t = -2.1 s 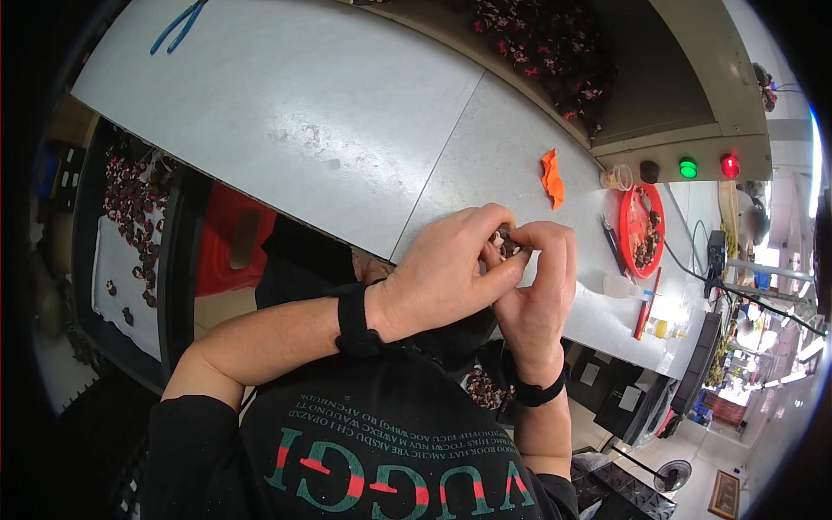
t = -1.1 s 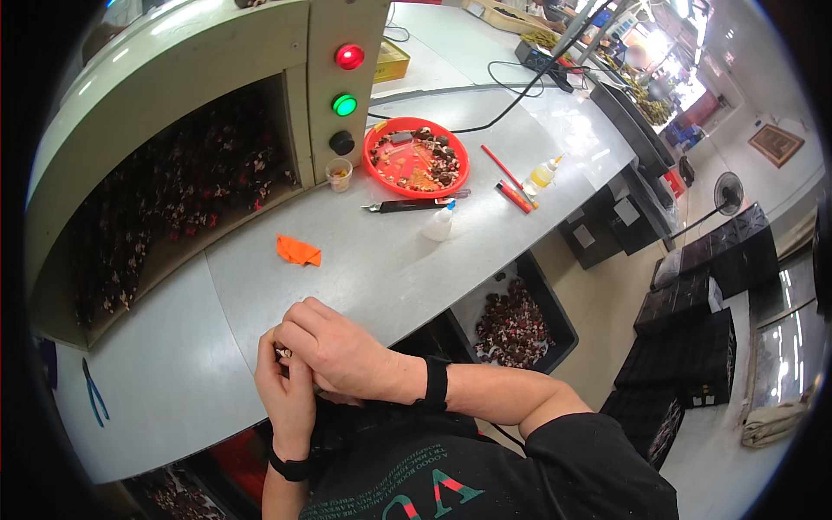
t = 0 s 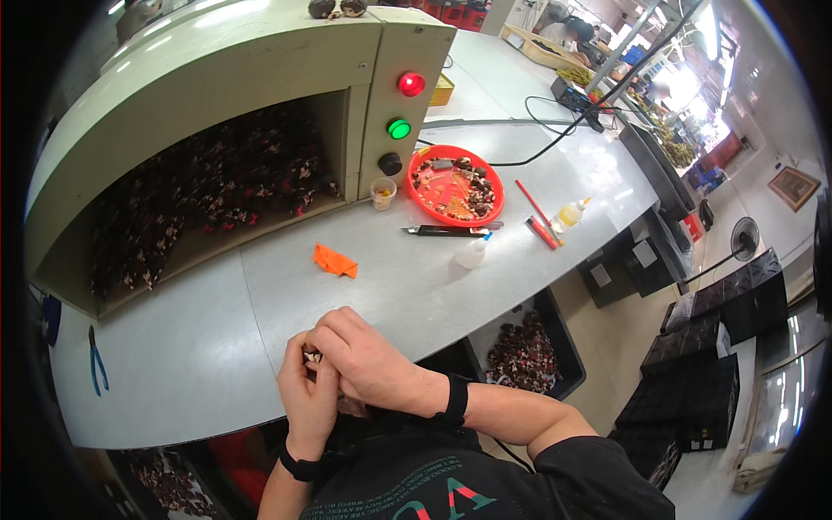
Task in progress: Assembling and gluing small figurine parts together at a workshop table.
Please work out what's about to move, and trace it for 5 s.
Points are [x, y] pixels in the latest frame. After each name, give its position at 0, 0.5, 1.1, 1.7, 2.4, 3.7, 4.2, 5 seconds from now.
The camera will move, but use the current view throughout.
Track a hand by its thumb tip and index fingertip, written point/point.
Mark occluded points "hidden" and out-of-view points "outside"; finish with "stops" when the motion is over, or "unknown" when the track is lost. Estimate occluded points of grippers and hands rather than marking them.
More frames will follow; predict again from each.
small brown monkey figurine with red bow: [312, 356] [333, 344] [338, 348] stops
left hand: [329, 354]/[322, 340] [351, 347]/[334, 333] [355, 351]/[336, 336] [353, 344]/[335, 330] stops
right hand: [320, 364]/[314, 345] [333, 356]/[329, 338] [337, 358]/[335, 338] stops

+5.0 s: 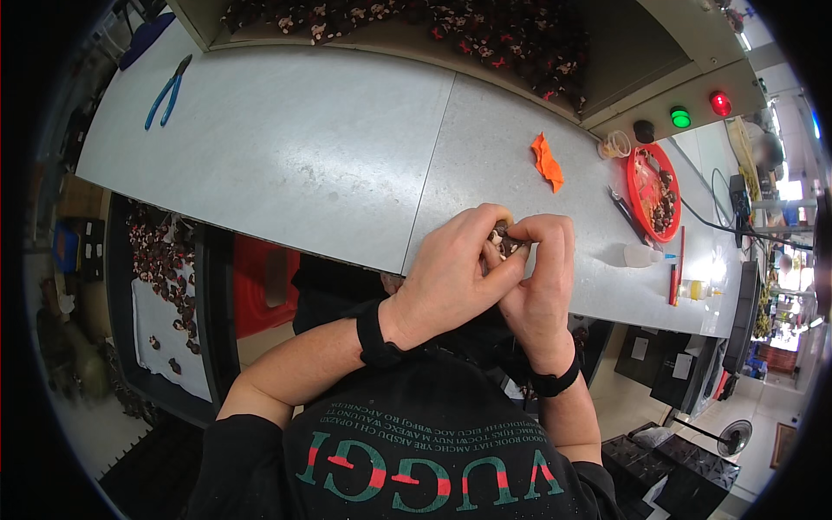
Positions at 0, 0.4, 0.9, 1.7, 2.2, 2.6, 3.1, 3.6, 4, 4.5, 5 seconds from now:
small brown monkey figurine with red bow: [504, 240] [505, 241] [500, 241] [495, 256] [494, 253] [494, 252] [494, 241] [493, 243] [489, 247] stops
left hand: [517, 252]/[507, 227] [517, 252]/[508, 225] [515, 255]/[505, 227] [505, 278]/[509, 232] [502, 269]/[501, 236] [501, 263]/[502, 234] [505, 256]/[500, 226] [475, 247]/[500, 204] [462, 251]/[494, 211] [459, 251]/[493, 218] [474, 239]/[487, 215]

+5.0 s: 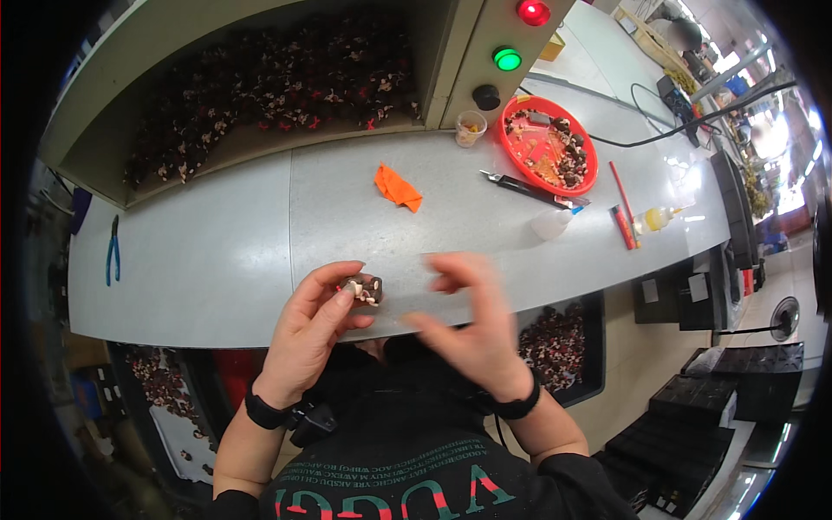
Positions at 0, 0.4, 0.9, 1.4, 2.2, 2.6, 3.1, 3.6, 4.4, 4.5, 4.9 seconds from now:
small brown monkey figurine with red bow: [364, 290] [386, 299] [382, 309] [374, 316] [373, 321] [374, 320] [379, 321] [380, 302] [405, 308] stops
white glue bottle with blue nozzle: [553, 224] [553, 224] [536, 278] [487, 309] [454, 322] [450, 322] [451, 322] [528, 229] [539, 220] stops
left hand: [345, 290]/[358, 261] [375, 301]/[392, 268] [372, 304]/[391, 289] [365, 311]/[388, 298] [364, 313]/[385, 305] [365, 314]/[389, 304] [370, 315]/[393, 303] [365, 296]/[380, 275] [387, 319]/[388, 288] [389, 322]/[390, 289] [393, 323]/[396, 288]
right hand: [416, 309]/[437, 265] [558, 226]/[580, 212] [528, 291]/[538, 264] [476, 335]/[494, 296] [450, 347]/[464, 308] [446, 346]/[458, 311] [447, 345]/[459, 309] [517, 242]/[520, 221] [391, 323]/[408, 290] [395, 322]/[412, 291] [401, 322]/[414, 294]

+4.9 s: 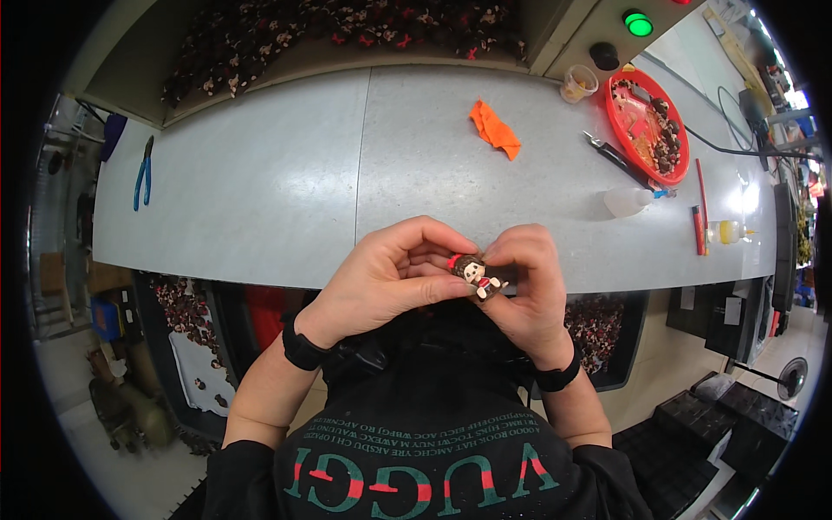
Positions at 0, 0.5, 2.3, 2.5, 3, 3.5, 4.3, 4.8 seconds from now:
small brown monkey figurine with red bow: [477, 276] [476, 277] [479, 283] [481, 279] [480, 279] [479, 275] [469, 266] [464, 265]
left hand: [462, 287]/[471, 247] [463, 287]/[468, 253] [452, 300]/[474, 254] [446, 289]/[470, 249] [443, 275]/[472, 250] [468, 285]/[476, 246] stops
right hand: [466, 284]/[491, 258] [467, 286]/[484, 261] [470, 287]/[492, 268] [470, 282]/[492, 262] [471, 281]/[492, 261] [472, 279]/[493, 262] [635, 353]/[648, 351] unknown

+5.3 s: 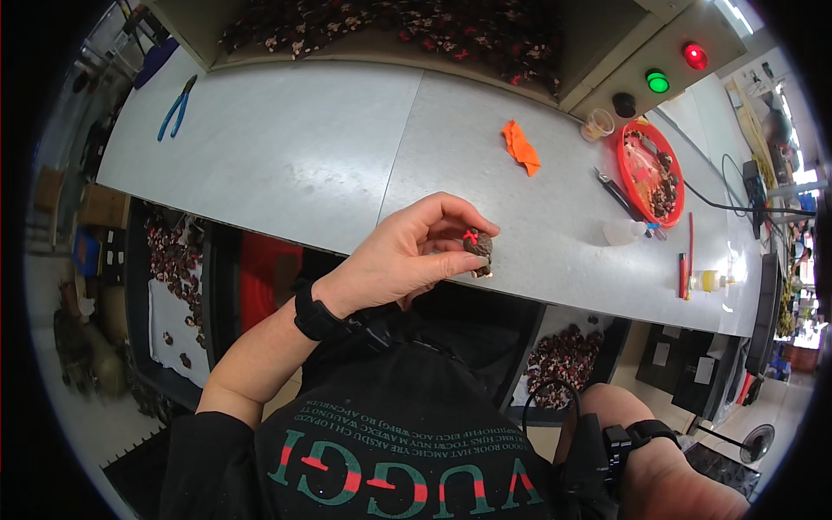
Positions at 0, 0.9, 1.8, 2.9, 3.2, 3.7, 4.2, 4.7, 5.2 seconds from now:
small brown monkey figurine with red bow: [478, 252] [476, 242] [484, 239] [481, 234] [478, 233] [475, 235] stops
left hand: [473, 264]/[479, 230] [470, 258]/[480, 217] [463, 240]/[482, 224] [466, 240]/[482, 212] [457, 231]/[479, 214] [463, 236]/[476, 208] [457, 221]/[471, 208] [458, 222]/[469, 212] [465, 248]/[473, 212]

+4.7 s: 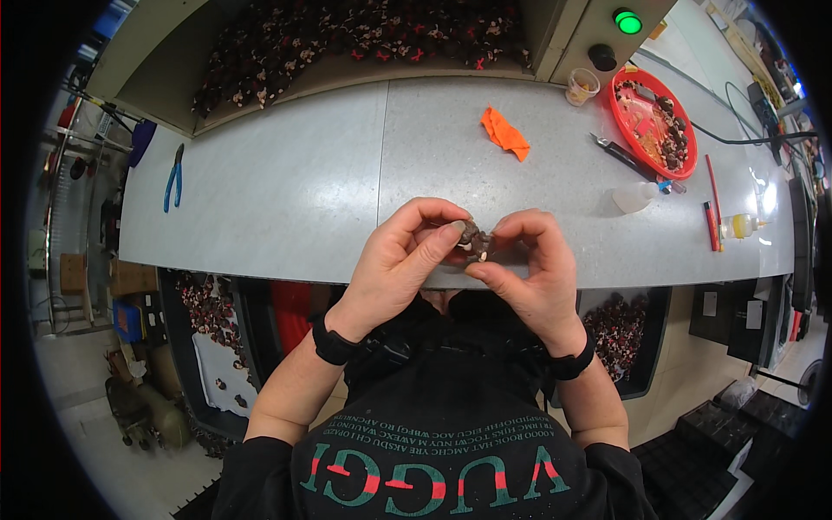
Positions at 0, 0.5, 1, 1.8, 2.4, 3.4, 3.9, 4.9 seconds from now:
small brown monkey figurine with red bow: [472, 239] [468, 241] [470, 242] [503, 260] [641, 307] hidden hidden hidden
small brown monkey figurine with red bow: hidden hidden hidden hidden hidden hidden [427, 202] [466, 241]
left hand: [451, 230]/[462, 215] [463, 255]/[465, 216] [468, 272]/[472, 212] [476, 294]/[482, 220] outside outside [439, 205]/[448, 168] [435, 242]/[459, 208]
right hand: [469, 270]/[499, 232] [476, 265]/[493, 238] [476, 264]/[496, 237] [506, 280]/[520, 251] [642, 321]/[651, 304] [556, 239]/[563, 239] [521, 203]/[519, 183] [462, 272]/[481, 235]

